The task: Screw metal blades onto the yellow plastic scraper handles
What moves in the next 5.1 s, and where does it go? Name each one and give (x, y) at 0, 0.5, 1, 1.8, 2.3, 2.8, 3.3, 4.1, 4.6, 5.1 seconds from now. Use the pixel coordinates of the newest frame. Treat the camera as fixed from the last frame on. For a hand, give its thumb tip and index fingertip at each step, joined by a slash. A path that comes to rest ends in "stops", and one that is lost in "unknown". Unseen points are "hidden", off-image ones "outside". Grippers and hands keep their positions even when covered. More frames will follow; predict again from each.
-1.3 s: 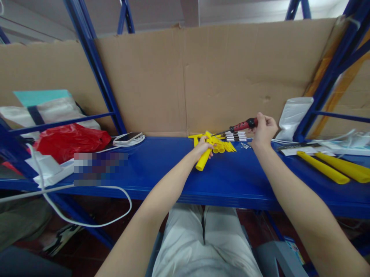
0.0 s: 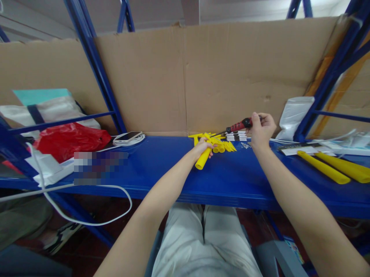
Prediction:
left hand: (214, 148)/(211, 138) (214, 148)/(210, 137) (214, 148)/(210, 137) (213, 148)/(210, 137) (212, 150)/(210, 138) (209, 147)/(207, 137) (208, 144)/(203, 133) stops
right hand: (253, 108)/(256, 117) (258, 107)/(259, 118) (258, 107)/(259, 118) (257, 109)/(258, 118) (255, 111)/(255, 118) (245, 114)/(247, 121) (243, 113)/(246, 122) (248, 112)/(249, 121) (246, 114)/(249, 121) (244, 115)/(247, 123)

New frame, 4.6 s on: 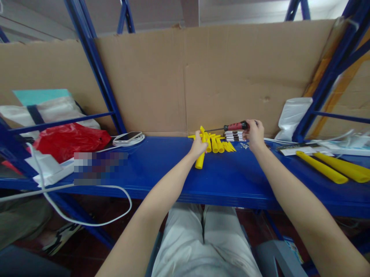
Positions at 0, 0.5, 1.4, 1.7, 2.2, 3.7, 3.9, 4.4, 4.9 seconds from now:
red and black screwdriver: (231, 127) (230, 128) (230, 128) (229, 128) (230, 129) (230, 129) (231, 128) (234, 131) (221, 142)
right hand: (245, 114)/(248, 121) (243, 116)/(246, 123) (243, 117)/(246, 124) (242, 116)/(246, 124) (242, 117)/(246, 124) (243, 116)/(247, 124) (243, 116)/(246, 123) (248, 120)/(254, 125) (227, 131)/(231, 136)

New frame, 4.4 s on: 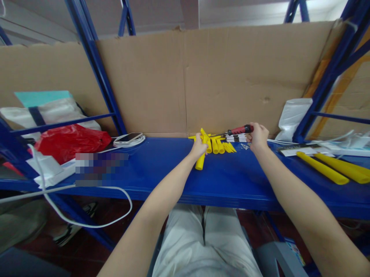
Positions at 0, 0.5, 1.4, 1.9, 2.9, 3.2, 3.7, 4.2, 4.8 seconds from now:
red and black screwdriver: (235, 132) (221, 143) (218, 154) stops
yellow plastic scraper handle: (202, 153) (203, 152) (208, 152) (209, 152) (208, 154) (209, 155) (210, 155) (210, 154) (211, 150)
left hand: (207, 146)/(204, 135) (206, 146)/(205, 131) (214, 150)/(219, 135) (214, 151)/(220, 136) (215, 150)/(215, 135) (218, 153)/(218, 138) (219, 152)/(220, 139) (220, 150)/(220, 138) (220, 144)/(222, 136)
right hand: (249, 121)/(254, 126) (227, 132)/(232, 137) (220, 136)/(221, 137) (219, 137)/(224, 138) (247, 143)/(245, 145) (247, 147)/(246, 147) (235, 139)/(234, 140) (227, 131)/(226, 138) (236, 131)/(219, 129)

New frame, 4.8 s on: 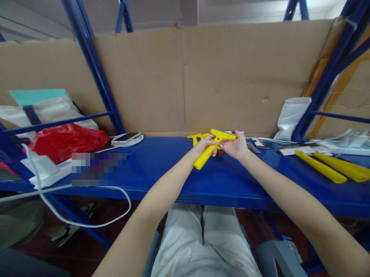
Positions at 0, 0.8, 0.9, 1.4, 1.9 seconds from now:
left hand: (219, 144)/(220, 135) (218, 144)/(222, 135) (217, 143)/(220, 135) (211, 142)/(209, 133) (213, 145)/(212, 129)
right hand: (234, 131)/(217, 129) (236, 133)/(220, 131) (238, 133)/(222, 131) (256, 135)/(243, 136) (254, 136)/(242, 137)

